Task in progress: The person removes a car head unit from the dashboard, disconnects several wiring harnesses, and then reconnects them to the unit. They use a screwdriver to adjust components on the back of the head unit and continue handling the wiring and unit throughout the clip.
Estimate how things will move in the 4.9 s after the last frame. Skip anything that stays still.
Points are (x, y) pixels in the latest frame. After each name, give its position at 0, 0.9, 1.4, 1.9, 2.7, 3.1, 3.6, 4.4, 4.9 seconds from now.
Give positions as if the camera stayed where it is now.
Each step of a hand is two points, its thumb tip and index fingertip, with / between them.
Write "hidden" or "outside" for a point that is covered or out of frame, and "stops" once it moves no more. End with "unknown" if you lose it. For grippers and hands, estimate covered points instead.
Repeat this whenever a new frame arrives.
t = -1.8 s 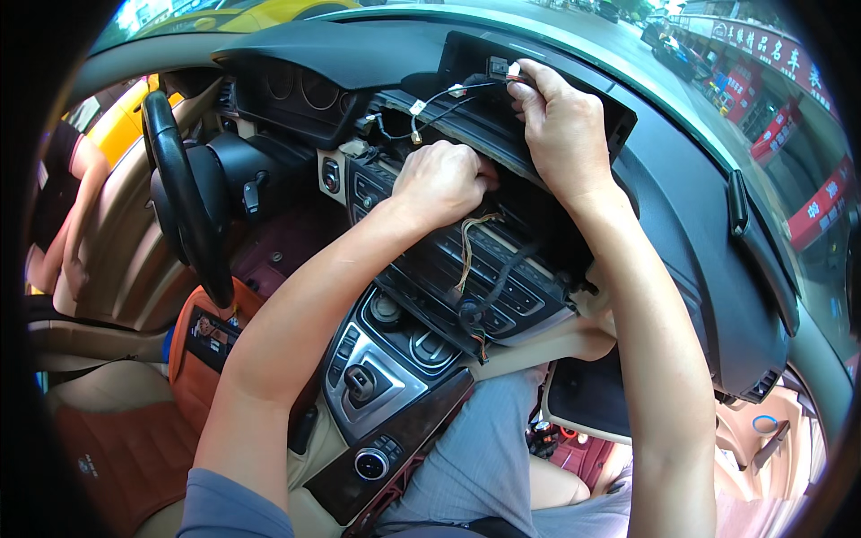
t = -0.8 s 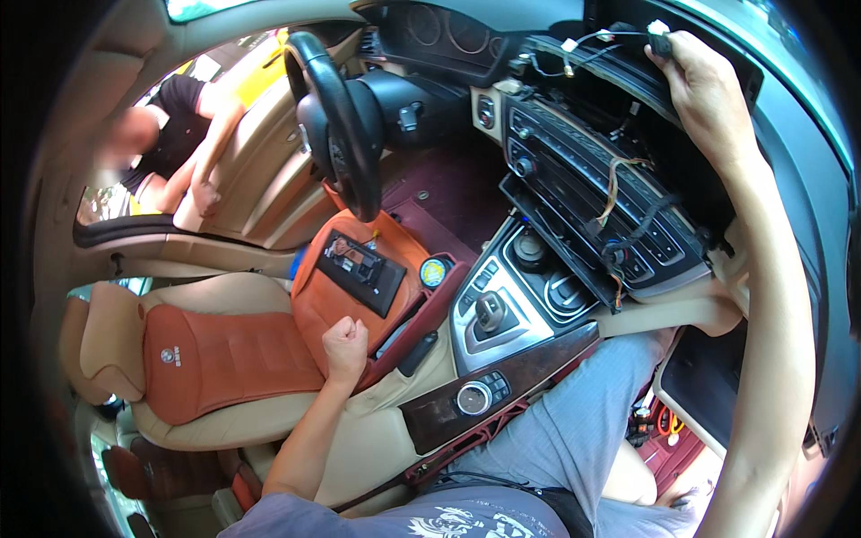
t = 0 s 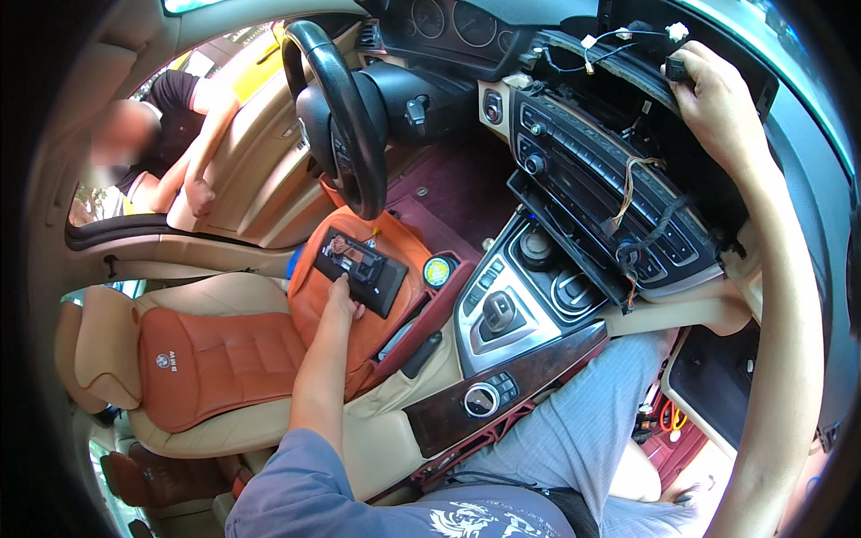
black head unit with copper fan: (361, 270) (322, 311) (490, 480) (579, 477) (597, 466) (598, 459) (582, 446) (536, 426) (482, 352)
wiring harness with black plug: (675, 69) (681, 62) (692, 58) stops
thin black antenna cable with gold tip: (588, 54) (588, 54) (588, 54) (588, 54) (588, 54) (588, 54) (588, 54) (588, 54) (593, 74)
left hand: (345, 271)/(352, 278) (323, 292)/(328, 287) (438, 435)/(444, 414) (456, 416)/(536, 383) (473, 427)/(564, 370) (484, 426)/(570, 376) (475, 412)/(557, 372) (477, 408)/(555, 384) (390, 283)/(514, 256)
right hand: (675, 68)/(677, 66) (680, 70)/(681, 46) (501, 461)/(546, 372) (537, 440)/(562, 378) (544, 459)/(590, 405) (564, 441)/(577, 446) (556, 448)/(563, 436) (559, 444)/(568, 440) (609, 344)/(620, 324)

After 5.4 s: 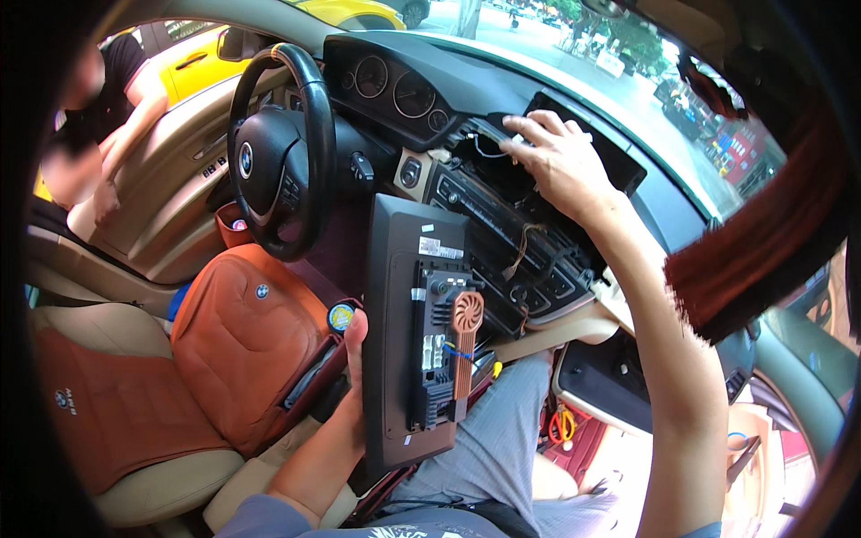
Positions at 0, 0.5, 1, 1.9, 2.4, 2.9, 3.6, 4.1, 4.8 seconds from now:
black head unit with copper fan: (420, 336) (418, 326) (442, 321) (483, 263) (502, 260) (492, 212) (531, 296) (508, 253) (521, 245)
thin black antenna cable with gold tip: (515, 179) (515, 196) (522, 219) (516, 204) (513, 197) hidden hidden (518, 185) (526, 181)
left hand: (341, 301)/(443, 294) (339, 302)/(441, 288) (367, 286)/(462, 278) (443, 214)/(517, 230) (467, 215)/(526, 243) (471, 201)/(535, 235) (478, 200)/(539, 224) (467, 196)/(532, 228) (491, 194)/(545, 221)
right hand: (530, 158)/(507, 142) (526, 206)/(519, 198) (523, 225)/(524, 216) (518, 208)/(516, 204) (519, 196)/(521, 194) (526, 194)/(520, 195) (530, 193)/(520, 189) (520, 194)/(519, 188) (531, 189)/(526, 184)

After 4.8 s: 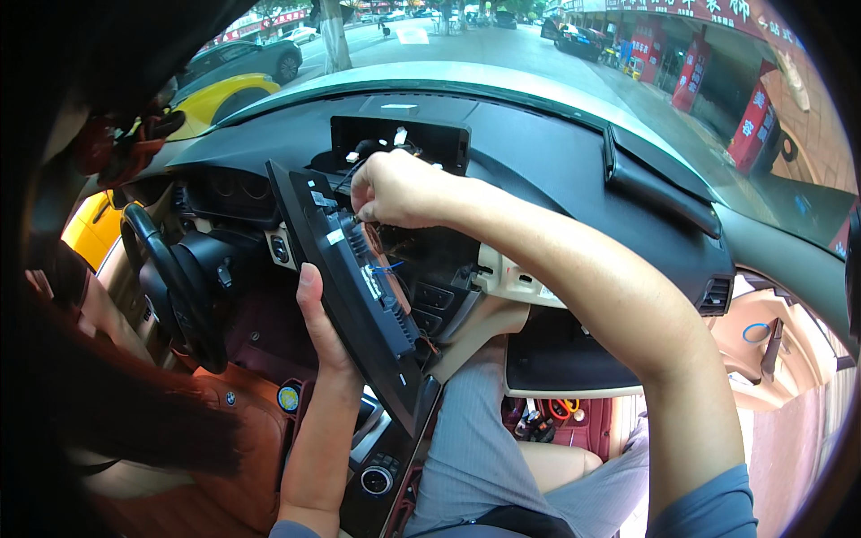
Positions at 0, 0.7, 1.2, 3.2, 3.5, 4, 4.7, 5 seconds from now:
black head unit with copper fan: (352, 289) (353, 295) (354, 316) (503, 304) (500, 299) (511, 289) (504, 278) (490, 257)
thin black antenna cable with gold tip: (355, 213) (351, 217) (341, 209) (328, 196) (335, 208) (426, 237) (407, 256) (423, 249)
left hand: (293, 262)/(375, 249) (290, 280)/(362, 248) (271, 309)/(331, 263) (319, 235)/(329, 226) (322, 225)/(340, 215) (418, 241)/(436, 224) (398, 266)/(407, 254) (413, 254)/(422, 245)
right hand: (365, 217)/(363, 212) (361, 217)/(370, 203) (458, 368)/(457, 346) (579, 282)/(509, 259) (576, 281)/(501, 254) (581, 265)/(502, 243) (596, 247)/(525, 206) (595, 201)/(515, 176)

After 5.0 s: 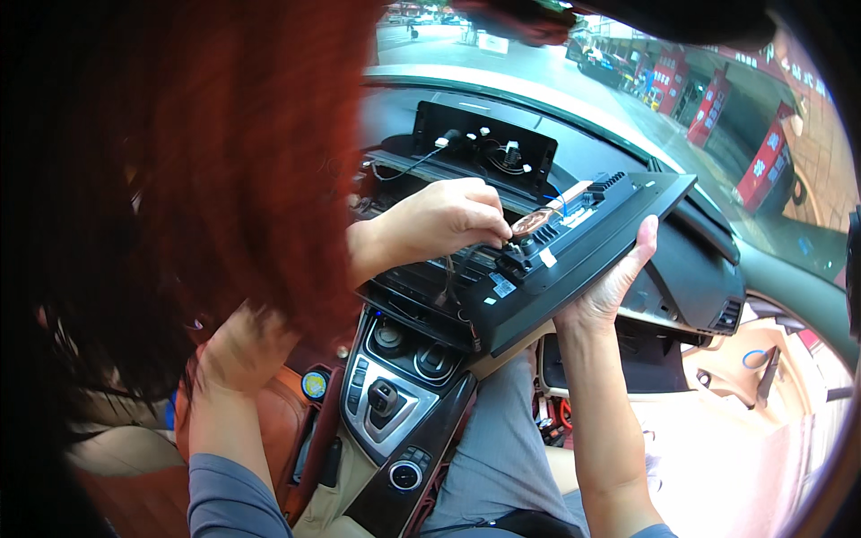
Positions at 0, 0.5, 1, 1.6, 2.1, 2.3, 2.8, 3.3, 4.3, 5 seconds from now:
black head unit with copper fan: (572, 256) (565, 236) (574, 225) stops
thin black antenna cable with gold tip: (506, 242) (521, 217) (516, 213) (513, 211) (512, 200) (509, 199) (508, 196) stops
left hand: (494, 246)/(507, 238) (502, 230)/(517, 225) (497, 232)/(511, 225) (496, 237)/(508, 225) (499, 235)/(516, 220) (497, 236)/(514, 219) (498, 226)/(516, 209) (498, 236)/(515, 223) (502, 226)/(519, 212) (501, 226)/(517, 215)
right hand: (665, 219)/(600, 189) (644, 170)/(583, 173) (638, 153)/(587, 162) (637, 155)/(590, 162) (645, 153)/(590, 161) (643, 153)/(589, 161) (647, 162)/(595, 163) (644, 160)/(591, 163) stops

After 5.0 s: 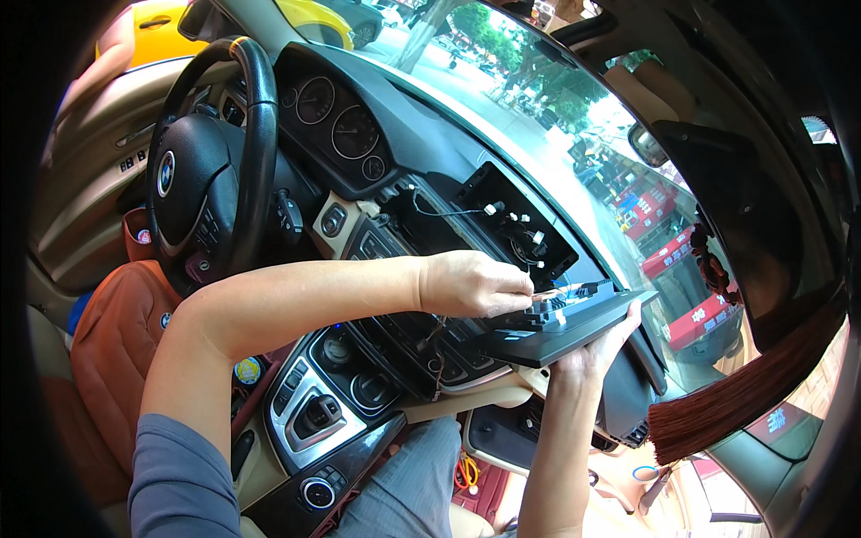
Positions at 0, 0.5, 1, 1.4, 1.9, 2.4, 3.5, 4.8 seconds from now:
thin black antenna cable with gold tip: (527, 280) (526, 279) (526, 282) (525, 280) (519, 282) (520, 283) (521, 281) (502, 284)
left hand: (507, 305)/(526, 302) (505, 305)/(523, 304) (504, 310)/(519, 307) (514, 307)/(518, 302) (524, 298)/(519, 296) (517, 303)/(521, 297) (523, 303)/(525, 295) (504, 307)/(489, 313)
right hand: (638, 295)/(602, 284) (637, 293)/(599, 283) (637, 295)/(599, 282) (637, 299)/(601, 287) (633, 303)/(598, 288) (635, 302)/(600, 290) (642, 301)/(604, 289) (620, 312)/(576, 293)

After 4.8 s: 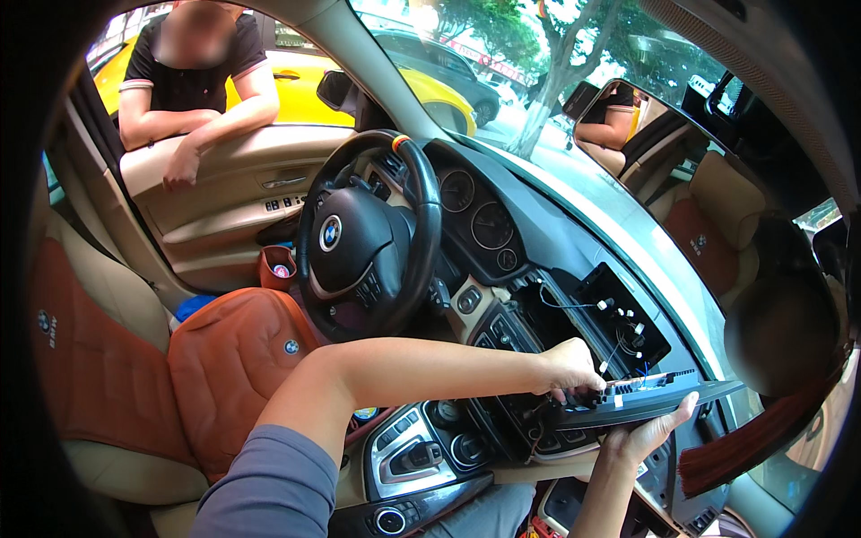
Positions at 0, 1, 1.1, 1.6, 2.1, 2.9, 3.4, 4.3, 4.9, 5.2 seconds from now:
thin black antenna cable with gold tip: (603, 369) (623, 368) (624, 367) (629, 374) (615, 372) (615, 372) hidden hidden hidden hidden
thin black antenna cable with gold tip: (543, 299) (543, 299) (543, 299) (543, 299) (550, 304) (605, 368) (607, 388) (603, 379) stops
left hand: (602, 390)/(588, 394) (605, 381)/(619, 383) (606, 382)/(618, 388) (601, 394)/(605, 388) (541, 301)/(554, 285) (597, 366)/(609, 365) (596, 387)/(606, 381) stops
right hand: (697, 396)/(664, 380) (708, 395)/(677, 380) (716, 384)/(684, 371) (715, 374)/(687, 369) (713, 393)/(678, 378) (708, 403)/(670, 377) (702, 401)/(664, 379) stops

